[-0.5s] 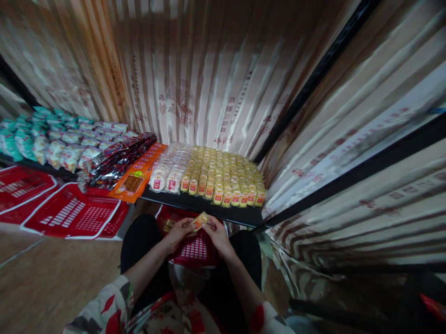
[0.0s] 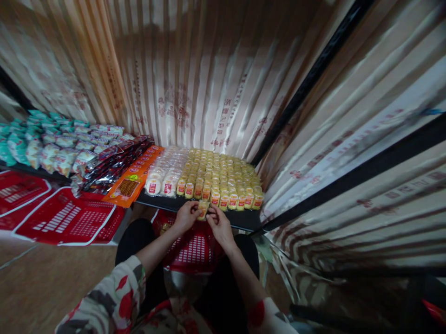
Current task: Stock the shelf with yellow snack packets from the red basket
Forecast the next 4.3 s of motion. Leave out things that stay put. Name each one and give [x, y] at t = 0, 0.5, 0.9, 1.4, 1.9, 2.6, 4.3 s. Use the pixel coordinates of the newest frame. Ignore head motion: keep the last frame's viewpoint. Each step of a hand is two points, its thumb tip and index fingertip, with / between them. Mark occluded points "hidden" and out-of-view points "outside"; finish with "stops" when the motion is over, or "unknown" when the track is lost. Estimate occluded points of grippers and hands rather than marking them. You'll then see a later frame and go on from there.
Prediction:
yellow snack packet with red label: [203, 211] [206, 199] stops
left hand: [199, 211]/[200, 205] [203, 200]/[202, 195] [203, 201]/[202, 197] [205, 201]/[205, 199] [206, 201]/[207, 201] [185, 239]/[188, 239] [179, 246]/[187, 237]
right hand: [208, 216]/[209, 205] [215, 213]/[213, 204] [214, 213]/[213, 203] [214, 213]/[214, 202] [214, 213]/[215, 201] [192, 232]/[186, 230] [186, 231]/[183, 232]

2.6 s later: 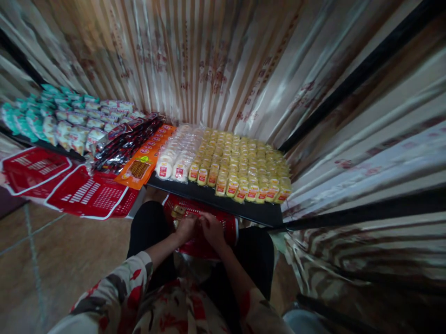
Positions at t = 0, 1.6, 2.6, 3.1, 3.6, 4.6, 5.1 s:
yellow snack packet with red label: hidden hidden [194, 221] [196, 213] [200, 199] [211, 184] [212, 185]
left hand: [196, 225]/[198, 226] [189, 231]/[198, 222] [181, 229]/[189, 215] [187, 211]/[189, 204] [194, 201]/[196, 189] [209, 183]/[209, 175] [208, 185]/[210, 181]
right hand: [204, 220]/[197, 217] [197, 216]/[194, 217] [198, 220]/[196, 219] [197, 216]/[196, 217] [202, 209]/[202, 209] [223, 200]/[222, 188] [224, 201]/[222, 188]

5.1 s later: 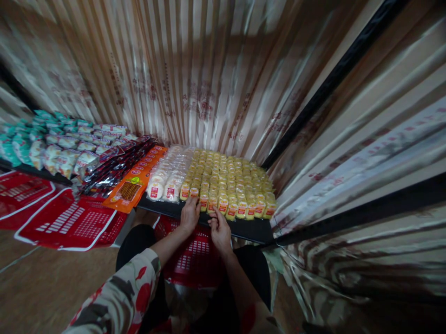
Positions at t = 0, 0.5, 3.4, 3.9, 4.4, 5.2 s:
yellow snack packet with red label: hidden hidden hidden hidden [184, 251] [193, 248]

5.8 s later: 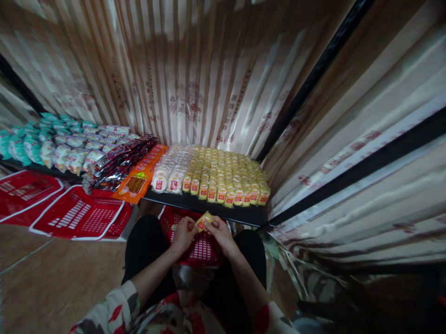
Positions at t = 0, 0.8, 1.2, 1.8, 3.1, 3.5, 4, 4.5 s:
yellow snack packet with red label: [204, 222] [231, 215] [246, 212] [262, 202] [268, 198] [268, 199] [265, 199] [265, 201]
left hand: [196, 227]/[194, 225] [226, 222]/[228, 217] [244, 213]/[244, 199] [261, 203]/[263, 196] [263, 204]/[267, 202] [265, 203]/[269, 201] unknown
right hand: [203, 221]/[205, 220] [232, 219]/[233, 214] [249, 216]/[249, 210] [256, 221]/[265, 210] [255, 215]/[266, 206] [253, 214]/[259, 204] [252, 216]/[255, 206] [248, 220]/[249, 209]

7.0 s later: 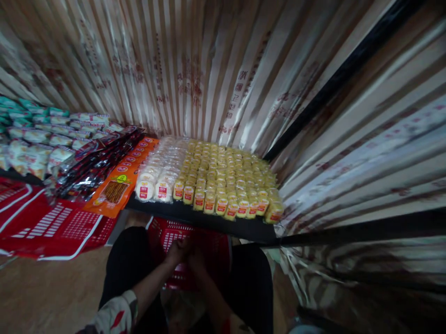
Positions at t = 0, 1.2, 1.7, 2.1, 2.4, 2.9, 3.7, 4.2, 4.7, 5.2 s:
yellow snack packet with red label: [181, 244] [208, 257] [229, 246] [243, 242] [256, 228] [269, 219] [270, 217] [267, 214] stops
left hand: [192, 244]/[185, 249] [199, 247]/[200, 233] [220, 254]/[216, 250] [240, 241]/[240, 224] [252, 224]/[253, 214] [268, 216]/[270, 208] [256, 229]/[263, 223] [248, 232]/[254, 219] stops
right hand: [185, 245]/[184, 245] [208, 263]/[206, 251] [233, 252]/[236, 242] [246, 247]/[246, 236] [262, 251]/[261, 236] [263, 248]/[264, 230] [257, 238]/[262, 220] [255, 238]/[260, 220] [252, 235]/[259, 218] [256, 230]/[260, 213]

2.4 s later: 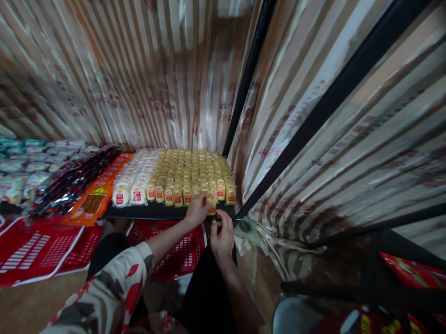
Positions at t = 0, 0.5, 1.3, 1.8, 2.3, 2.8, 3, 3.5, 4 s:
yellow snack packet with red label: [211, 206] [222, 198] [223, 196] stops
left hand: [209, 204]/[210, 197] [222, 196]/[223, 190] [215, 209]/[220, 203] [211, 213]/[215, 203] [211, 214]/[215, 203] [210, 213]/[214, 204] [210, 213]/[214, 205] stops
right hand: [216, 221]/[215, 211] [220, 222]/[220, 208] [217, 216]/[219, 201] [217, 217]/[218, 201] [214, 215]/[217, 200] [217, 210]/[218, 196] [217, 209]/[219, 195] stops

